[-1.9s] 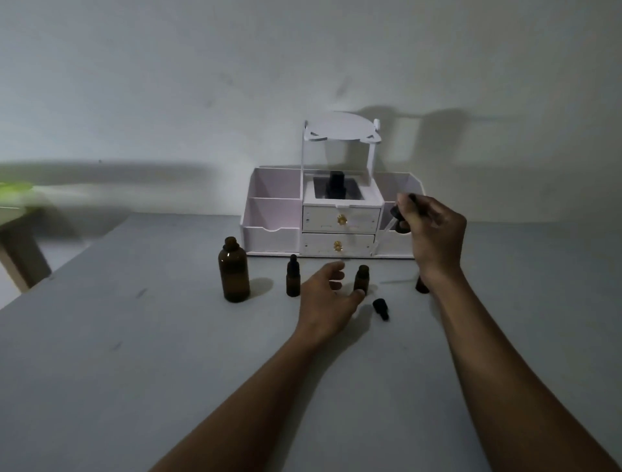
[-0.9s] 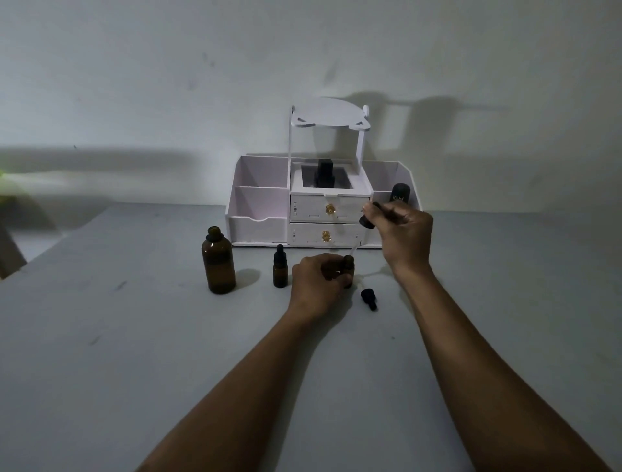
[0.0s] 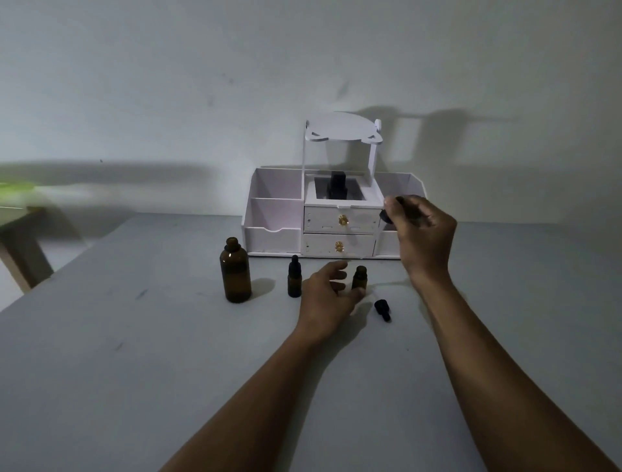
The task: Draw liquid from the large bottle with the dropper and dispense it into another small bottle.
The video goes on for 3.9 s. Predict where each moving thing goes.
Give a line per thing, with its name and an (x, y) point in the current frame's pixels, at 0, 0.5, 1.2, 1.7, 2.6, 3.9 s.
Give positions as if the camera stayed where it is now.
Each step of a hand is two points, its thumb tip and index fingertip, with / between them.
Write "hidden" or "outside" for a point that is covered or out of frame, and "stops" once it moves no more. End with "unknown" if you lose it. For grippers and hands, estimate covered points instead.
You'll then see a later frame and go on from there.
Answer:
large glass dropper with black cap: (387, 215) (312, 169) (248, 198) (232, 242) (233, 241) (392, 217)
left hand: (363, 288)/(345, 258) (203, 248)/(189, 232) (233, 280)/(229, 254) (234, 274)/(229, 253) (236, 275)/(230, 253) (367, 281)/(346, 254)
right hand: (389, 198)/(389, 198) (317, 154)/(318, 150) (246, 183)/(246, 181) (225, 226)/(226, 224) (226, 223)/(228, 221) (394, 201)/(394, 201)

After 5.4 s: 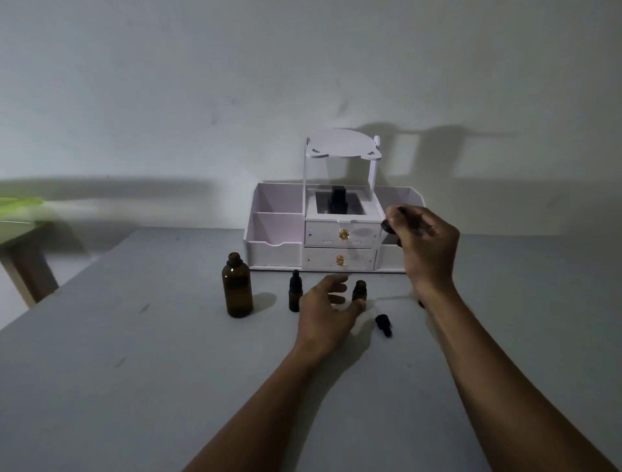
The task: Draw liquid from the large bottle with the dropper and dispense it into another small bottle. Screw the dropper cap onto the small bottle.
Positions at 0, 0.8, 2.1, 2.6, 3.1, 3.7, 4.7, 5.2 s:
large glass dropper with black cap: (389, 226) (260, 206) (233, 256) stops
small black dropper cap: (384, 324) (384, 324) (384, 324) (384, 324) (385, 318) (377, 263) (363, 281) (363, 281)
left hand: (364, 299)/(347, 270) (232, 295)/(224, 263) (234, 284)/(225, 262) (330, 301)/(330, 285) (353, 299)/(344, 270) (361, 300)/(357, 279) (363, 298)/(365, 286) (365, 298)/(365, 285)
right hand: (390, 210)/(391, 209) (262, 193)/(264, 189) (242, 244)/(245, 228) (396, 297)/(380, 286) (383, 322)/(367, 313) (374, 264)/(377, 251) (359, 274)/(367, 257) (364, 278)/(362, 258)

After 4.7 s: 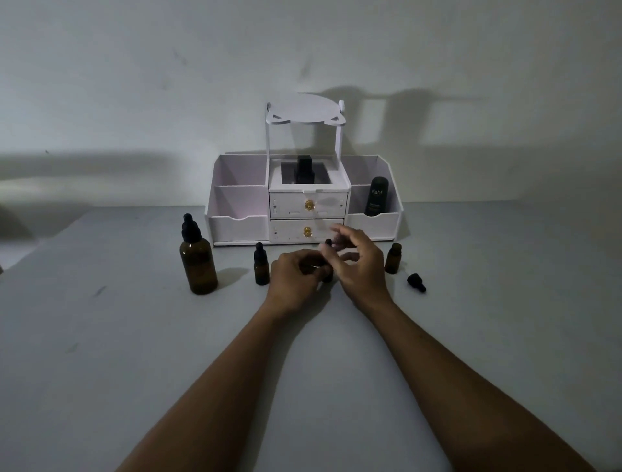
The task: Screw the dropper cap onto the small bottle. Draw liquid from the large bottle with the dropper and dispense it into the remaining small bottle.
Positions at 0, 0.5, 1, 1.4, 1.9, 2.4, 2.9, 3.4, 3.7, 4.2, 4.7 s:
large glass dropper with black cap: (191, 232) (191, 232) (191, 232) (191, 232) (191, 232) (191, 232) (191, 232) (190, 231) (191, 232) (190, 231) (181, 147)
left hand: (330, 267)/(332, 256) (331, 267)/(331, 254) (328, 266)/(329, 254) (328, 266)/(330, 255) (332, 270)/(328, 251) (226, 245)/(218, 229) (189, 260)/(176, 236) (199, 268)/(191, 244) stops
right hand: (325, 244)/(332, 226) (330, 247)/(328, 227) (326, 247)/(329, 236) (326, 248)/(328, 236) (323, 246)/(332, 225) (306, 224)/(307, 207) (182, 218)/(196, 202) (183, 218)/(188, 212) (188, 216)/(186, 219) (184, 215)/(185, 213) (178, 131)/(178, 130)

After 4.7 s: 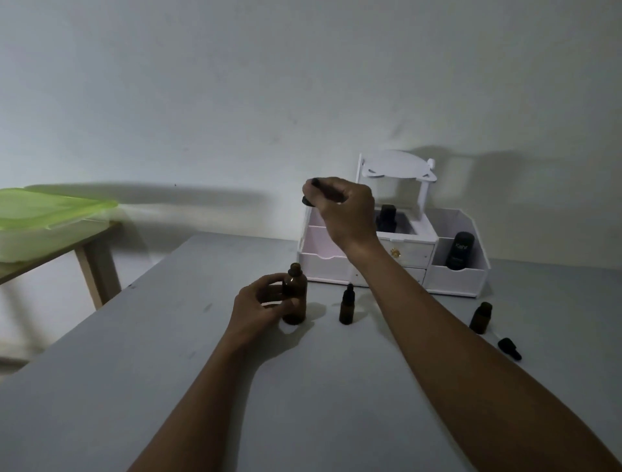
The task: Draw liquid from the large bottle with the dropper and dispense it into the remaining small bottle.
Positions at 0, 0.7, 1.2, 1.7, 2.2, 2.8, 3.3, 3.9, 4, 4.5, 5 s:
large glass dropper with black cap: (309, 200) (526, 241) (535, 271) (514, 277) (513, 276) (519, 274) (491, 249) (336, 225) (332, 228) (309, 232) (291, 271)
left hand: (294, 303)/(291, 276) (437, 303)/(442, 292) (502, 328)/(469, 296) (491, 328)/(481, 306) (487, 330)/(477, 309) (490, 329)/(470, 302) (401, 283)/(396, 260) (286, 307)/(290, 284) (288, 308)/(291, 285) (288, 302)/(289, 283) (289, 298)/(287, 279)
right hand: (309, 187)/(308, 185) (530, 229)/(529, 222) (541, 258)/(538, 254) (518, 262)/(515, 259) (518, 262)/(516, 261) (523, 259)/(521, 258) (497, 236)/(500, 228) (339, 212)/(339, 208) (334, 215)/(335, 211) (311, 220)/(311, 214) (287, 259)/(287, 253)

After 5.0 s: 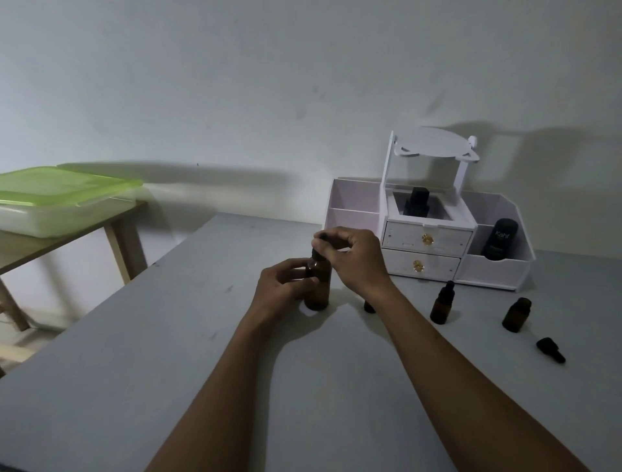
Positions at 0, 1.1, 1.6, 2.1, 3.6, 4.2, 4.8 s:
large glass dropper with black cap: (320, 251) (344, 182) (559, 196) (600, 261) (589, 255) (455, 195) (356, 207)
left hand: (317, 278)/(316, 259) (317, 268)/(312, 248) (414, 277)/(412, 272) (524, 329)/(504, 300) (532, 319)/(511, 291) (319, 244)/(317, 229) (312, 274)/(317, 261)
right hand: (316, 239)/(316, 233) (345, 166)/(343, 164) (567, 176)/(570, 171) (610, 245)/(609, 242) (596, 238)/(595, 237) (462, 178)/(468, 172) (357, 194)/(358, 189)

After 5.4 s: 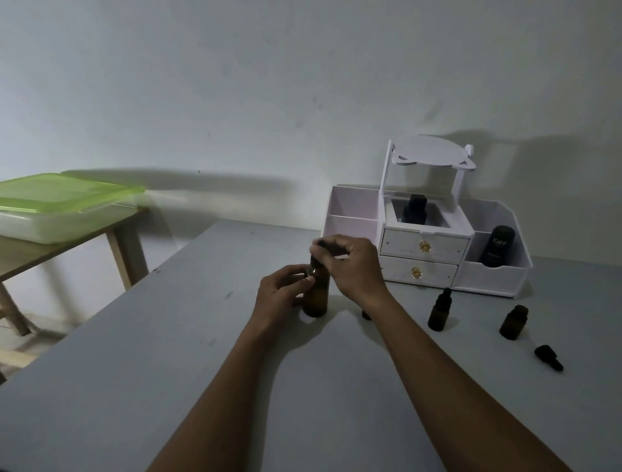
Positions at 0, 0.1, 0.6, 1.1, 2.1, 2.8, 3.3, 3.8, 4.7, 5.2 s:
large glass dropper with black cap: (318, 259) (318, 259) (321, 239) (472, 168) (591, 261) (560, 269) (559, 270) (589, 255) (402, 219) (361, 215)
left hand: (311, 278)/(314, 267) (311, 278)/(315, 266) (312, 277)/(315, 266) (334, 261)/(331, 246) (530, 323)/(509, 296) (525, 322)/(520, 304) (526, 322)/(518, 302) (529, 326)/(508, 302) (303, 272)/(300, 258) (303, 269)/(312, 266)
right hand: (315, 245)/(314, 240) (315, 246)/(315, 243) (319, 227)/(321, 222) (481, 152)/(481, 143) (600, 245)/(599, 243) (565, 252)/(561, 256) (564, 253)/(560, 258) (596, 237)/(599, 235) (405, 207)/(410, 197) (366, 206)/(371, 197)

